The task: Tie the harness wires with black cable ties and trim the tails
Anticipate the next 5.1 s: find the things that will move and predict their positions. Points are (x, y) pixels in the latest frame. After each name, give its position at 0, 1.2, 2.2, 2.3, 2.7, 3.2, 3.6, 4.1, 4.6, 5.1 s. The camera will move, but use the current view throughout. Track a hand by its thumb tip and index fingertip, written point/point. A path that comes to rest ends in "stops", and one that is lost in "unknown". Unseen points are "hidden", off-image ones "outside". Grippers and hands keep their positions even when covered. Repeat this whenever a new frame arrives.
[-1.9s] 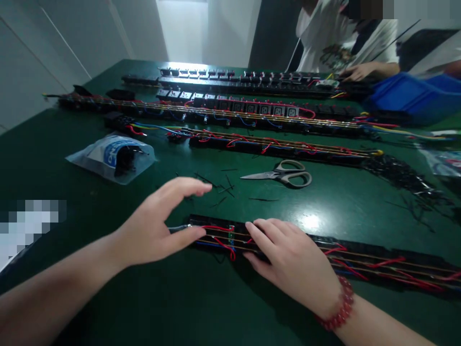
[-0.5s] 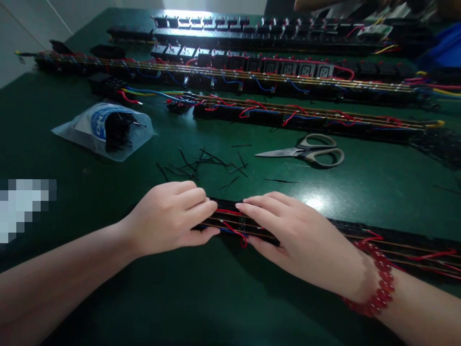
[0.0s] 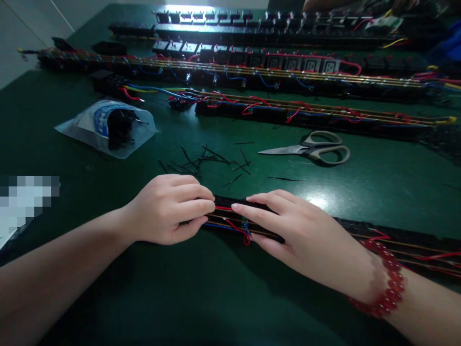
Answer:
left hand: (204, 214)/(212, 210) (160, 175)/(177, 171) (166, 167)/(181, 164) (166, 168)/(182, 164) (170, 167)/(182, 163) (173, 163)/(182, 162) (173, 157)/(177, 161) (184, 174)/(191, 171) (185, 175)/(190, 172) (189, 181)/(200, 163)
right hand: (254, 226)/(231, 206) (258, 227)/(244, 212) stops

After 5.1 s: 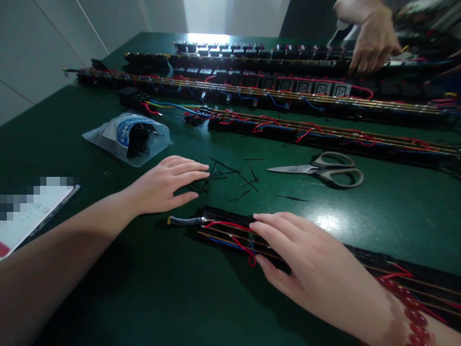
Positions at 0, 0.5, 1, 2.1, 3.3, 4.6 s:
bunch of loose black cable ties: (208, 179) (212, 178) (218, 176) (215, 177) (210, 172) (215, 175)
left hand: (196, 193)/(209, 176) (197, 192)/(209, 175) (209, 195)/(219, 179) (212, 188)/(221, 166) (199, 188)/(198, 193) (234, 159)/(239, 162)

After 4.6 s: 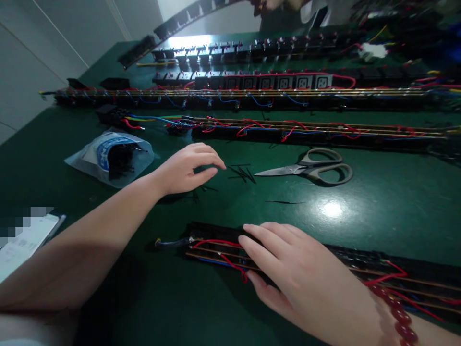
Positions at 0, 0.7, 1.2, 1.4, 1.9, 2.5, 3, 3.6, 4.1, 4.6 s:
black cable tie: hidden (206, 189) (204, 190) (205, 191) (205, 190) (202, 186) (216, 206) (244, 235) (251, 248) (249, 215)
bunch of loose black cable ties: (200, 188) (197, 194) (195, 194) (195, 196) (195, 192) (187, 192) stops
left hand: (217, 170)/(224, 171) (199, 191)/(204, 186) (190, 190)/(202, 189) (188, 198)/(203, 189) (193, 192)/(202, 191) (187, 182)/(193, 182) (200, 204)/(195, 209) (222, 235)/(224, 238) (227, 244)/(226, 233) (238, 270)/(228, 234)
right hand: (251, 263)/(237, 245) (250, 261)/(237, 244) (250, 262)/(238, 245) (249, 261)/(238, 245) (251, 260)/(238, 243) (251, 261)/(238, 244) (255, 260)/(242, 242) (264, 234)/(258, 229) (270, 247)/(255, 261) (267, 241)/(249, 230)

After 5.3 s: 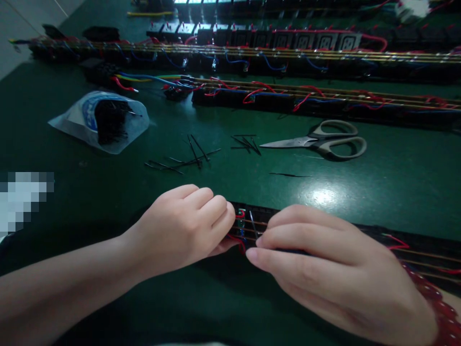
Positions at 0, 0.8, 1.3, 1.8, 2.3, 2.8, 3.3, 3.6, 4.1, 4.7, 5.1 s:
black cable tie: (254, 226) (252, 248) (245, 247) (249, 245) (247, 240) (242, 236) (242, 234) stops
left hand: (236, 232)/(225, 212) (228, 242)/(238, 199) (223, 237)/(235, 201) (224, 236)/(236, 206) (225, 239)/(235, 208) (226, 237)/(235, 207) (226, 237)/(234, 207) (227, 237)/(235, 207) (227, 238)/(234, 207) (227, 235)/(233, 207) (227, 234)/(232, 208)
right hand: (269, 259)/(250, 257) (275, 262)/(263, 272) (275, 266)/(268, 279) (272, 252)/(266, 258) (264, 248)/(254, 257) (258, 253)/(250, 263) (256, 249)/(248, 258) (256, 250)/(249, 260) (255, 248)/(247, 253) (255, 249)/(247, 258) (256, 248)/(248, 256)

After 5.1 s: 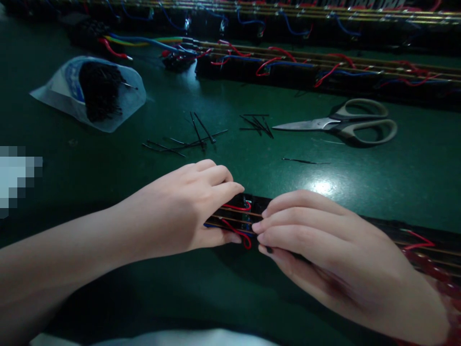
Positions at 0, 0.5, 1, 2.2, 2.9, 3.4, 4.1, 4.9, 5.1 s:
left hand: (233, 223)/(239, 196) (233, 226)/(236, 202) (236, 228)/(252, 203) (235, 226)/(242, 208) (231, 229)/(238, 206) (232, 204)/(241, 204) (234, 205)/(243, 211) (241, 210)/(249, 215) (245, 215)/(250, 213)
right hand: (269, 241)/(259, 249) (268, 242)/(260, 249) (267, 240)/(258, 251) (265, 243)/(253, 251) (268, 233)/(262, 239) (265, 223)/(263, 233) (267, 221)/(259, 226) stops

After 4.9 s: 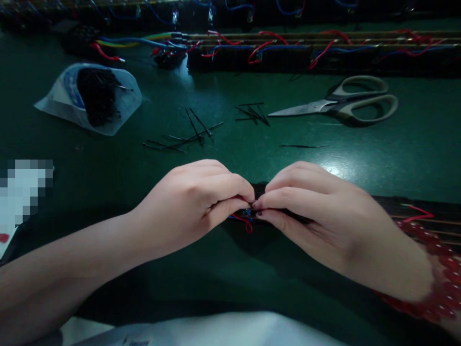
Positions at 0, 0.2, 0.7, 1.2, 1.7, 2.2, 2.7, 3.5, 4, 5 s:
black cable tie: (253, 206) (255, 206) (260, 207) (260, 207) (259, 207) (259, 207) (260, 207) (263, 201) (264, 199) (259, 184)
left hand: (241, 198)/(249, 201) (245, 202)/(249, 199) (250, 208)/(258, 205) (251, 209)/(257, 204) (246, 203)/(254, 202) (255, 218)/(265, 210) (250, 204)/(259, 201) (246, 197)/(256, 202) (250, 196)/(257, 198) (254, 180)/(253, 189)
right hand: (264, 207)/(256, 212) (265, 205)/(258, 210) (268, 204)/(258, 209) (266, 204)/(260, 207) (266, 202)/(261, 210) (267, 204)/(264, 211) (270, 209)/(264, 216) (272, 199)/(263, 210) (275, 193)/(273, 205) (279, 192)/(268, 198)

